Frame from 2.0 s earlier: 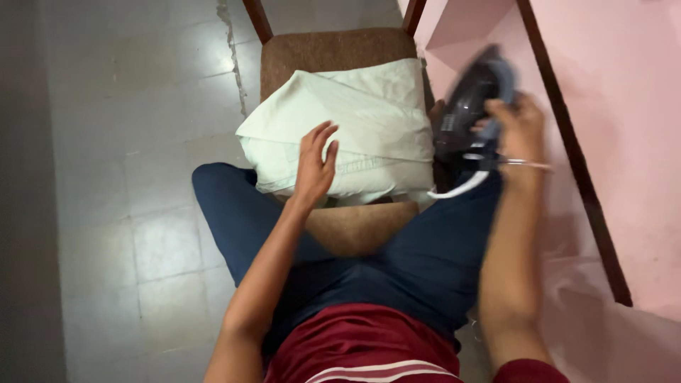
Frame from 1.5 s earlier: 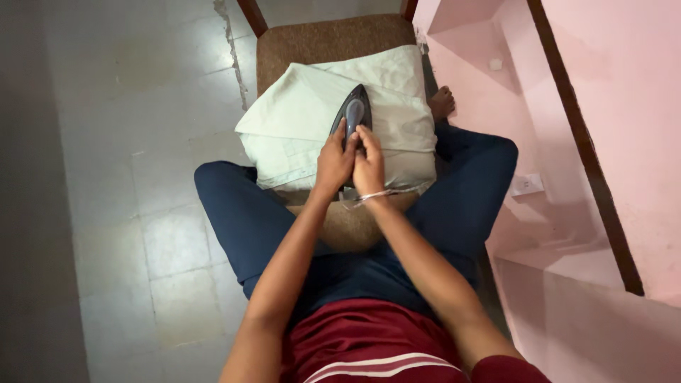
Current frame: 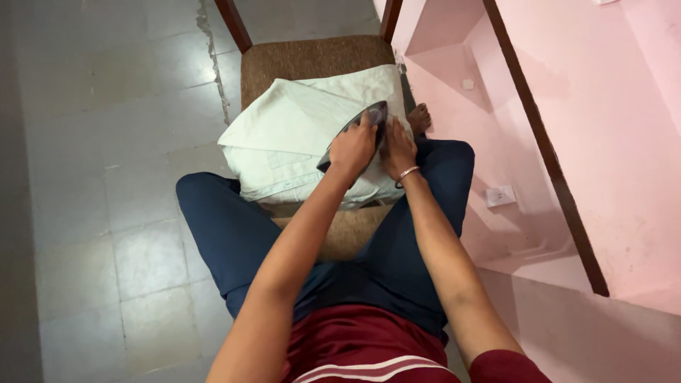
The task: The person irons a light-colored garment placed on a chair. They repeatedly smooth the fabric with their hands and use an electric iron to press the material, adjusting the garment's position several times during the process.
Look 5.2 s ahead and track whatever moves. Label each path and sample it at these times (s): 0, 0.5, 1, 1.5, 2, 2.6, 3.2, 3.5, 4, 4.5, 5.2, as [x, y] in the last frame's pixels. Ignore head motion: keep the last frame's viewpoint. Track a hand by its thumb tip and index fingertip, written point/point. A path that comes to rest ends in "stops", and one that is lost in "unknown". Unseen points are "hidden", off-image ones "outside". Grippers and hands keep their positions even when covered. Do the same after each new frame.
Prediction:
black and grey electric iron: [355, 139] [347, 146] [353, 127] [353, 139] [347, 140] [332, 142] [334, 141] [326, 150] [326, 126] [312, 144] [309, 127]
left hand: [375, 127]/[365, 111] [365, 136]/[353, 120] [373, 113]/[364, 99] [374, 129]/[364, 111] [366, 124]/[356, 110] [347, 127]/[334, 112] [348, 121]/[337, 110] [339, 132]/[326, 122] [337, 102]/[326, 96] [320, 127]/[307, 117] [316, 105]/[303, 104]
right hand: [384, 149]/[389, 120] [385, 151]/[389, 122] [389, 151]/[398, 122] [387, 143]/[399, 117] [380, 152]/[387, 128] [380, 151]/[386, 125] [369, 150]/[382, 122] [366, 147]/[380, 120] [371, 151]/[384, 124] [366, 149]/[379, 122] [363, 152]/[375, 123]

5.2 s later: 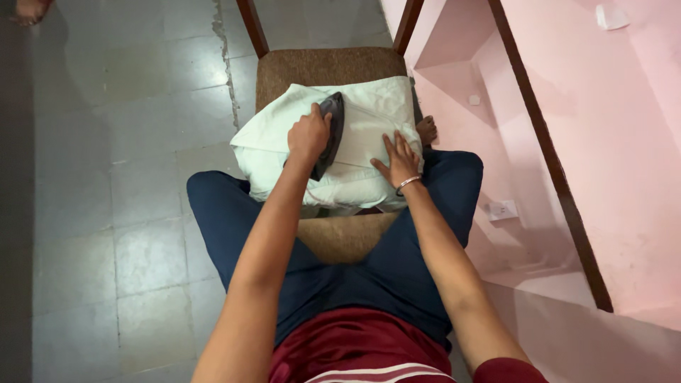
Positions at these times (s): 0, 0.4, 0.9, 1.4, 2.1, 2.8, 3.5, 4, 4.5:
black and grey electric iron: [321, 135] [318, 129] [309, 134] [291, 130] [275, 144] [255, 151] [289, 158] [293, 125] [294, 128]
left hand: [330, 114]/[316, 113] [325, 105]/[313, 105] [315, 113]/[301, 113] [293, 109]/[280, 106] [272, 122]/[260, 124] [240, 129]/[232, 137] [288, 141]/[272, 137] [294, 101]/[281, 102] [297, 107]/[283, 105]

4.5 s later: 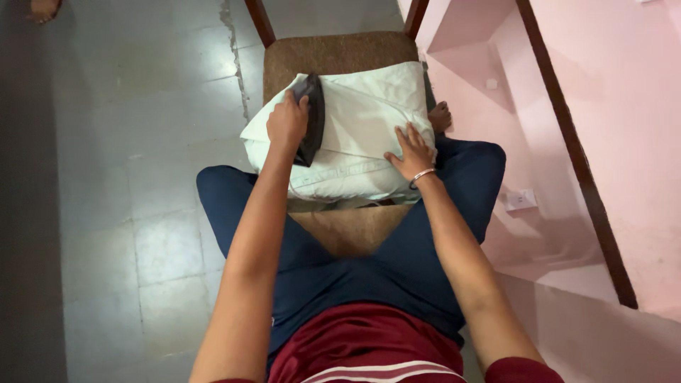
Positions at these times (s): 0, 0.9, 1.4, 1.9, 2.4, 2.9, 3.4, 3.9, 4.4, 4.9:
black and grey electric iron: [303, 119] [321, 117] [326, 125] [334, 151] [328, 124] [329, 138] [336, 138] [336, 125] [343, 141] [344, 121]
left hand: [306, 98]/[292, 96] [325, 94]/[310, 93] [331, 105]/[317, 103] [344, 136]/[327, 126] [335, 102]/[320, 102] [337, 120]/[322, 117] [344, 119]/[328, 119] [345, 105]/[330, 105] [353, 123]/[333, 128] [354, 96]/[335, 107]
right hand: [386, 156]/[397, 127] [377, 156]/[390, 126] [370, 156]/[388, 129] [367, 157]/[388, 131] [373, 160]/[388, 131] stops

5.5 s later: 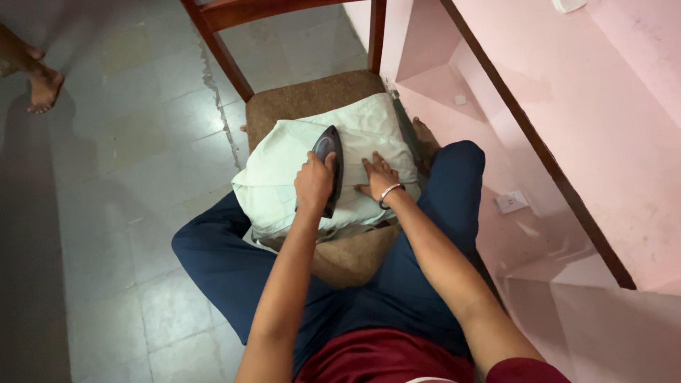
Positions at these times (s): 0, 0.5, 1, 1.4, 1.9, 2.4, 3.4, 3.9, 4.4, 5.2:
black and grey electric iron: [325, 170] [323, 168] [324, 159] [322, 170] [325, 174] [326, 170] [332, 185] [330, 158] [337, 180] [346, 164]
left hand: [331, 152]/[314, 161] [329, 148]/[314, 158] [330, 137]/[317, 149] [329, 152]/[315, 161] [333, 157]/[316, 166] [332, 151]/[317, 160] [341, 166]/[326, 173] [338, 138]/[323, 146] [349, 164]/[331, 170] [359, 145]/[343, 150]
right hand: [357, 190]/[364, 158] [358, 191]/[364, 159] [359, 191]/[366, 159] [359, 192]/[363, 160] [356, 189]/[363, 157] [356, 189]/[363, 158] [372, 179]/[393, 153] [370, 179]/[405, 153] [372, 180]/[403, 154] [378, 184]/[401, 161]

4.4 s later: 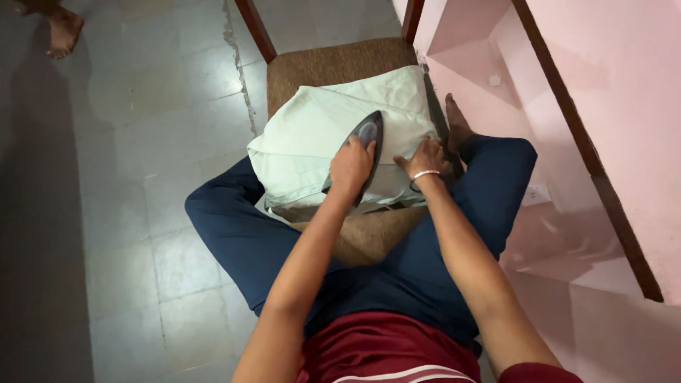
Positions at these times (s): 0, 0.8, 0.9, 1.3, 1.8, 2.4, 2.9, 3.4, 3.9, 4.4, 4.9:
black and grey electric iron: [359, 156] [370, 140] [370, 142] [373, 159] [375, 148] [375, 159] [377, 155] [380, 146] [374, 165] [378, 155] [380, 147]
left hand: [374, 141]/[354, 145] [387, 121]/[368, 125] [387, 123]/[368, 127] [391, 144]/[371, 148] [395, 128]/[376, 131] [397, 147]/[378, 149] [398, 138]/[378, 141] [400, 127]/[380, 129] [396, 150]/[375, 152] [399, 136]/[378, 139] [400, 129]/[381, 130]

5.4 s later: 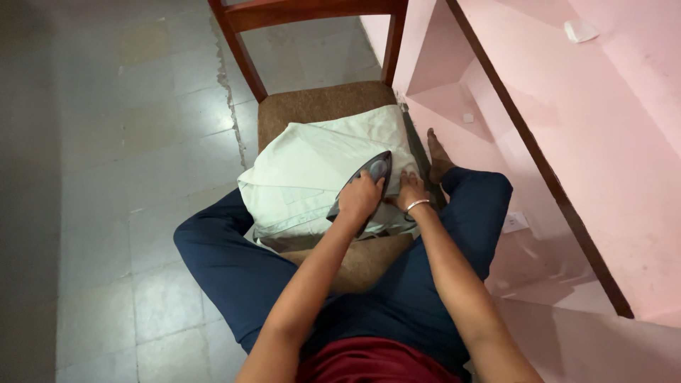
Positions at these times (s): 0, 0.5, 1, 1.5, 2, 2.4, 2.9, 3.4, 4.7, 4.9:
black and grey electric iron: [363, 191] [366, 188] [366, 175] [323, 185] [308, 168] [309, 186] [309, 187] [308, 166] [309, 172] [310, 171]
left hand: [383, 179]/[364, 179] [385, 172]/[367, 174] [385, 158]/[368, 160] [332, 167]/[316, 175] [314, 149]/[299, 157] [315, 168]/[300, 178] [314, 171]/[299, 180] [313, 147]/[300, 156] [314, 152]/[301, 161] [315, 152]/[301, 161]
right hand: [384, 201]/[404, 169] [385, 208]/[404, 169] [381, 210]/[404, 165] [367, 208]/[388, 163] [354, 201]/[374, 156] [342, 204]/[360, 155] [350, 211]/[369, 159] stops

